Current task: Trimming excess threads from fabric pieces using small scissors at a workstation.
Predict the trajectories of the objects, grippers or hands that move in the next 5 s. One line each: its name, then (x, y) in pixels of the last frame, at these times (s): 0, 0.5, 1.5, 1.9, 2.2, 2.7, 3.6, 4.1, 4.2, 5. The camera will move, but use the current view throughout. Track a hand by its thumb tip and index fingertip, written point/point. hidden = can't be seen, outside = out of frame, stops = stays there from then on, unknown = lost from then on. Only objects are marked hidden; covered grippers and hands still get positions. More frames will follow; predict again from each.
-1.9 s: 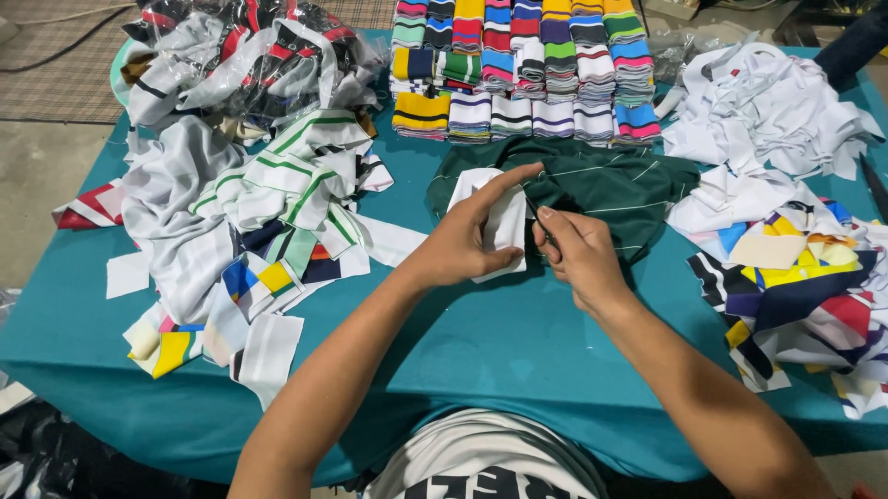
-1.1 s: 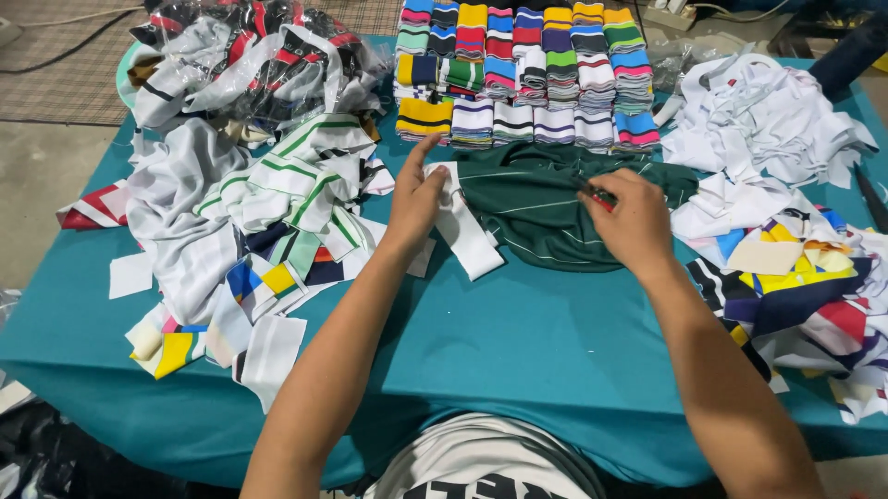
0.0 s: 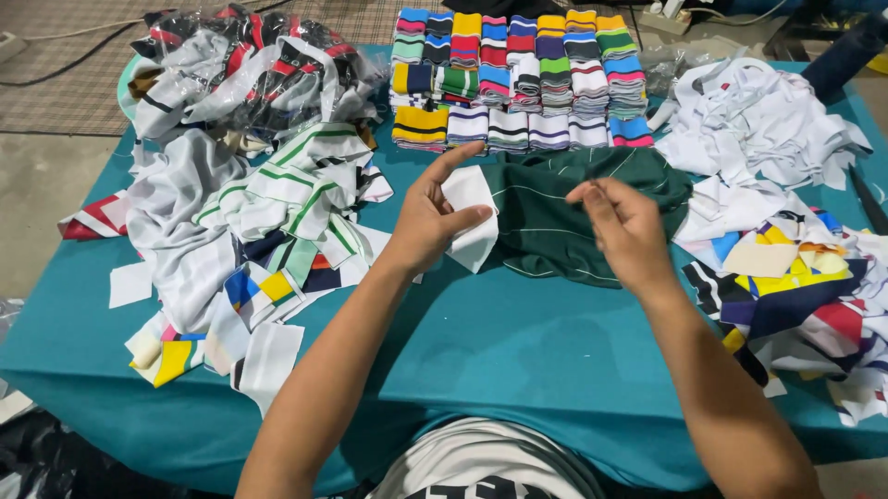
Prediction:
dark green striped fabric piece with white border: (562, 215) (574, 208) stops
small black and red thread scissors: (597, 189) (526, 250) (527, 249) (524, 243) (525, 243) (528, 243) (533, 248) stops
left hand: (487, 215)/(473, 145) (506, 227)/(492, 154) (513, 238)/(506, 162) (514, 236)/(501, 158) (515, 235)/(501, 158) (516, 240)/(502, 159) (520, 250)/(516, 172) (523, 255)/(523, 176) stops
right hand: (592, 185)/(572, 197) (532, 223)/(512, 268) (530, 222)/(515, 267) (528, 225)/(521, 268) (529, 222)/(523, 267) (532, 219)/(524, 263) (535, 218)/(526, 263) (537, 219)/(525, 262) stops

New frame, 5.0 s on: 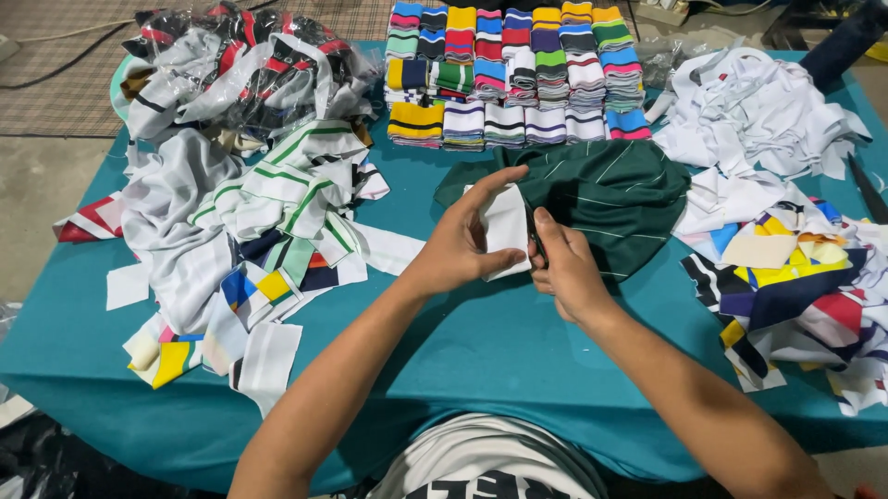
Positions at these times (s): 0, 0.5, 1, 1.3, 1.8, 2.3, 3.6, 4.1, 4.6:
dark green striped fabric piece with white border: (576, 200) (575, 200) (550, 211) (554, 200) (598, 149) (566, 235) (589, 197) stops
small black and red thread scissors: (536, 238) (535, 236) (626, 184) (670, 166) (833, 17) (633, 190) (537, 215) (525, 233) (525, 228)
left hand: (524, 254)/(523, 173) (522, 255)/(524, 174) (445, 172)/(463, 149) (450, 162)/(455, 122) (447, 130)/(463, 33) (466, 187)/(490, 182) (492, 198)/(492, 147) (505, 222)/(501, 149) (509, 221)/(506, 151)
right hand: (539, 208)/(528, 255) (538, 209)/(529, 255) (599, 198)/(626, 166) (654, 154)/(651, 147) outside/(760, 41) (620, 202)/(624, 199) (548, 191)/(514, 222) (526, 206)/(518, 248) (531, 205)/(521, 243)

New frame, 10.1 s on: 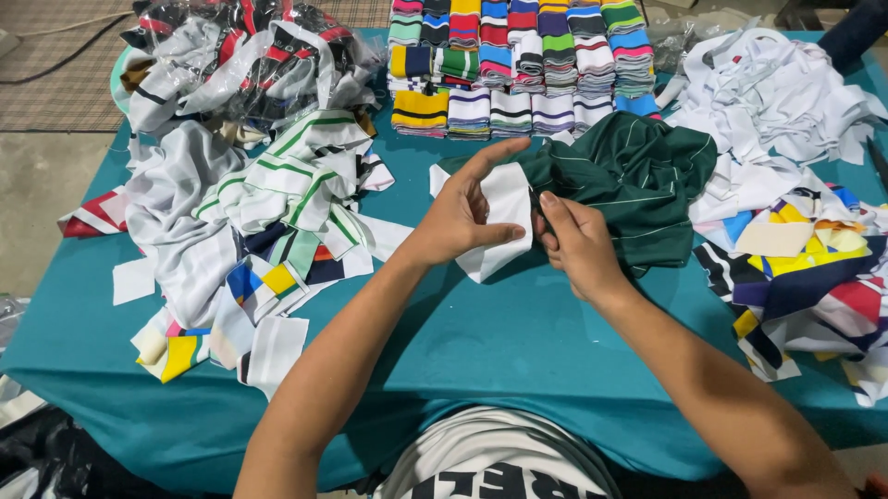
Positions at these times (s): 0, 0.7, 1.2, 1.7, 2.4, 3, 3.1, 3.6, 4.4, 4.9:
dark green striped fabric piece with white border: (597, 186) (598, 184) (598, 184) (600, 185) (601, 185) (601, 185) (600, 184) (599, 179) (561, 198) (556, 197)
small black and red thread scissors: (540, 212) (540, 210) (540, 210) (541, 210) (541, 209) (541, 209) (542, 209) (552, 190) (666, 158) (652, 146)
left hand: (524, 231)/(524, 140) (527, 236)/(530, 144) (525, 235)/(533, 147) (524, 236)/(537, 148) (522, 237)/(538, 150) (523, 244)/(543, 153) (523, 245)/(543, 154) (511, 212)/(510, 137) (458, 164)/(462, 132) (464, 164)/(481, 128)
right hand: (546, 196)/(536, 231) (547, 193)/(536, 229) (547, 193)/(537, 230) (548, 193)/(534, 230) (548, 191)/(537, 232) (549, 191)/(537, 232) (549, 189)/(537, 231) (565, 181)/(551, 216) (638, 142)/(646, 123) (634, 133)/(643, 129)

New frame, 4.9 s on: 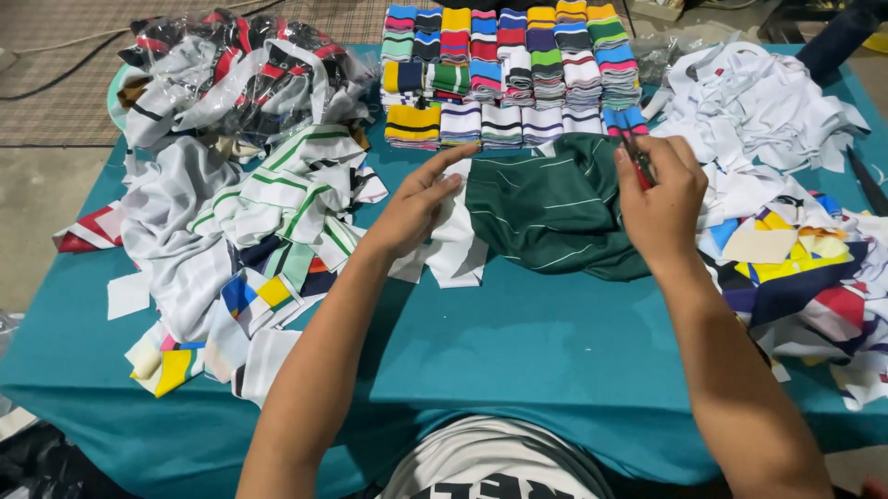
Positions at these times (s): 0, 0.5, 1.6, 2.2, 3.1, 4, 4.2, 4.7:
dark green striped fabric piece with white border: (548, 211) (568, 196) (571, 199) (574, 198) (574, 199) (574, 200) (575, 199) (556, 202)
small black and red thread scissors: (640, 161) (528, 235) (525, 242) (522, 237) (522, 236) (523, 235) (524, 235) (577, 207)
left hand: (459, 180)/(474, 145) (498, 205)/(468, 131) (511, 225)/(478, 125) (517, 226)/(481, 125) (518, 234)/(485, 131) (521, 239)/(491, 134) (522, 239)/(490, 134) (456, 173)/(451, 145)
right hand: (623, 149)/(631, 145) (534, 213)/(507, 252) (526, 216)/(509, 250) (523, 219)/(502, 231) (525, 219)/(507, 240) (525, 218)/(508, 235) (525, 216)/(509, 239) (540, 208)/(566, 192)

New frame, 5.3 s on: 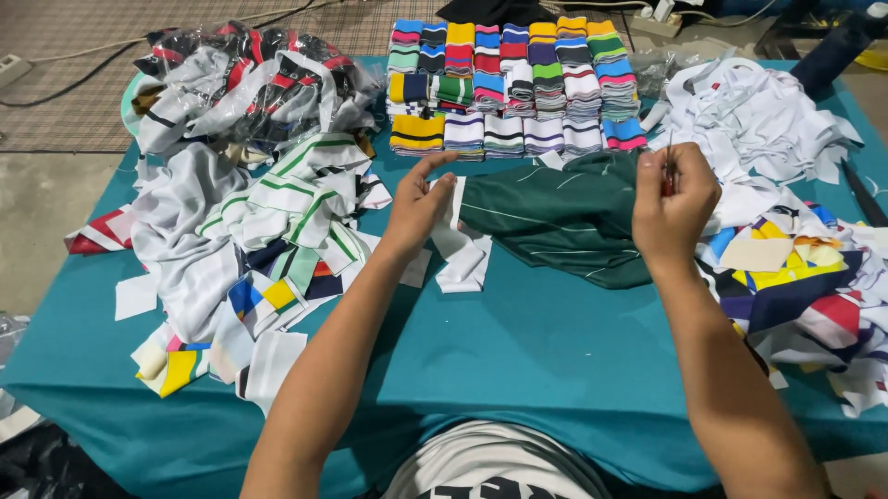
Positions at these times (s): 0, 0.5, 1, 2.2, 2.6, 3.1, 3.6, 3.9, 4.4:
dark green striped fabric piece with white border: (559, 216) (557, 222) (569, 213) (576, 193) stops
small black and red thread scissors: (669, 172) (631, 180) (626, 195) (525, 220) (529, 227) stops
left hand: (450, 174)/(458, 147) (476, 220)/(496, 200) (480, 211)/(500, 195) (501, 206)/(490, 146) (506, 213)/(495, 149) (509, 214)/(496, 148) stops
right hand: (652, 151)/(651, 173) (613, 184)/(612, 169) (585, 201)/(626, 175) (542, 199)/(514, 239) (534, 190)/(531, 259) (533, 194)/(514, 246) (526, 205)/(515, 247) (523, 206)/(518, 248) (525, 207)/(521, 250)

